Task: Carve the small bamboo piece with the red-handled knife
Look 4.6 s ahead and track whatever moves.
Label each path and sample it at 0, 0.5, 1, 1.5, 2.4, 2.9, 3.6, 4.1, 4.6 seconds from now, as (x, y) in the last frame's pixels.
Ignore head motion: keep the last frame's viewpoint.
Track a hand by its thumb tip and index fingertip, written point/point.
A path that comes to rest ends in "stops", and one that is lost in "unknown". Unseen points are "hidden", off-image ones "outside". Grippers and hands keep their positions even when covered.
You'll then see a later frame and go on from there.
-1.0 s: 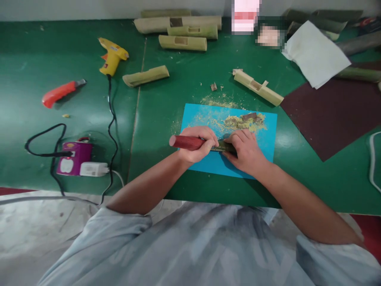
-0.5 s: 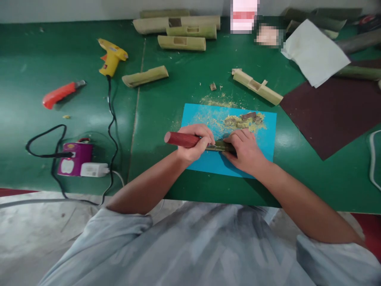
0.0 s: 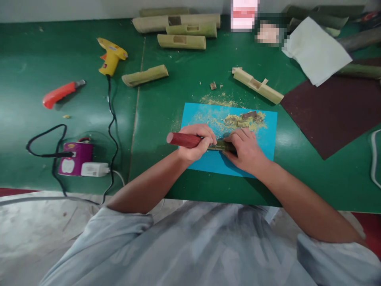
red-handled carving knife: (190, 141) (192, 143) (196, 142) stops
left hand: (212, 138)/(211, 144) (214, 141)/(213, 145) (221, 143)/(218, 148) (215, 141)/(215, 147) (216, 143)/(216, 147) (220, 143)/(218, 148) (222, 145)/(220, 149) (219, 142)/(217, 148) (218, 141)/(217, 147)

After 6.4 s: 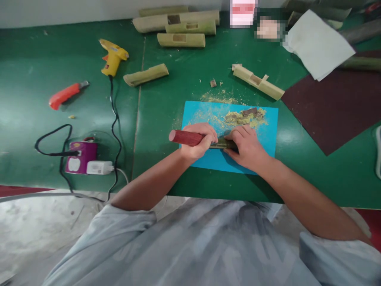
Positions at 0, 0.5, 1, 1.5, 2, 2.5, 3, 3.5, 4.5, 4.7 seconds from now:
red-handled carving knife: (192, 139) (196, 141) (196, 141) (195, 141) (198, 140) (200, 147) (198, 138) (196, 140) (202, 143) (201, 143)
left hand: (214, 136)/(215, 143) (218, 138)/(216, 145) (220, 141)/(219, 145) (219, 140)/(218, 145) (221, 139)/(219, 144) (225, 147)/(221, 149) (223, 142)/(220, 144) (220, 145)/(219, 144) (227, 151)/(224, 147) (226, 146)/(221, 148)

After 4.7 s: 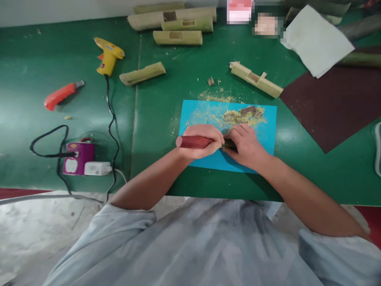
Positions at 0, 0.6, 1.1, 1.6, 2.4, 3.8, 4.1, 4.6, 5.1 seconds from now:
left hand: (224, 145)/(219, 147) (224, 152)/(222, 147) (227, 144)/(224, 149) (218, 136)/(219, 143) (221, 149)/(223, 148) (222, 146)/(222, 146) (227, 148)/(224, 150) (218, 140)/(219, 147) (227, 144)/(225, 149)

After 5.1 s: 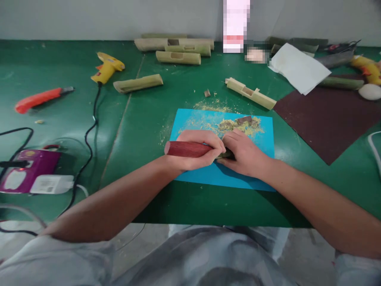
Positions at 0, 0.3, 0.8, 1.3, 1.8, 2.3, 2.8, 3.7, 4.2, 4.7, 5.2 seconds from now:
red-handled carving knife: (193, 149) (192, 152) (186, 152) (190, 149) (192, 154) (189, 151) (192, 151) (193, 150) (176, 145) (190, 148) (182, 145)
left hand: (223, 150)/(221, 156) (222, 150)/(219, 158) (214, 146)/(211, 155) (219, 148)/(218, 155) (218, 151)/(215, 158) (220, 150)/(219, 156) (219, 151)/(215, 158) (223, 152)/(220, 158) (208, 144)/(203, 156) (219, 150)/(217, 154) (211, 140)/(210, 152)

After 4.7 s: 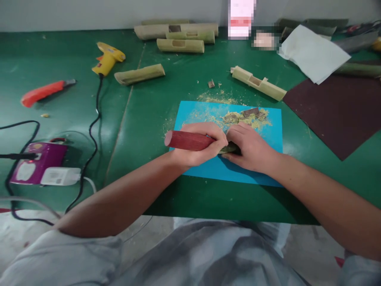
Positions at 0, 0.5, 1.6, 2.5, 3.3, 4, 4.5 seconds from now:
red-handled carving knife: (194, 141) (186, 138) (196, 147) (175, 125) (227, 141) (267, 125) (255, 128)
left hand: (225, 143)/(223, 147) (216, 133)/(215, 146) (223, 147)/(221, 152) (218, 129)/(205, 131) (230, 152)/(217, 144) (216, 150)/(220, 142) (220, 143)/(227, 138)
right hand: (223, 152)/(228, 149) (224, 152)/(225, 148) (223, 152)/(226, 149) (222, 153)/(223, 146) (217, 155)/(219, 129) (278, 121)/(265, 118) (261, 129)/(253, 125)

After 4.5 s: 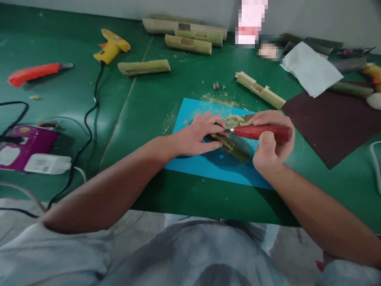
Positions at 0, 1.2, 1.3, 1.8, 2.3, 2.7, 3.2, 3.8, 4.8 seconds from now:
red-handled carving knife: (257, 132) (253, 137) (254, 137) (253, 137) (254, 141) (251, 143) (259, 145) (254, 140) (255, 141)
small dark green bamboo piece: (229, 146) (226, 147) (226, 147) (226, 147) (224, 145) stops
left hand: (219, 144)/(227, 139) (219, 147)/(222, 141) (220, 146)/(222, 141) (219, 147)/(221, 141) (218, 145)/(221, 141) (219, 146)/(218, 142) stops
right hand: (264, 133)/(255, 129) (255, 138)/(248, 132) (254, 137)/(248, 133) (255, 137)/(249, 132) (229, 134)/(234, 141) (222, 134)/(227, 143) (234, 132)/(233, 143) (228, 130)/(230, 142) (230, 131)/(229, 142)

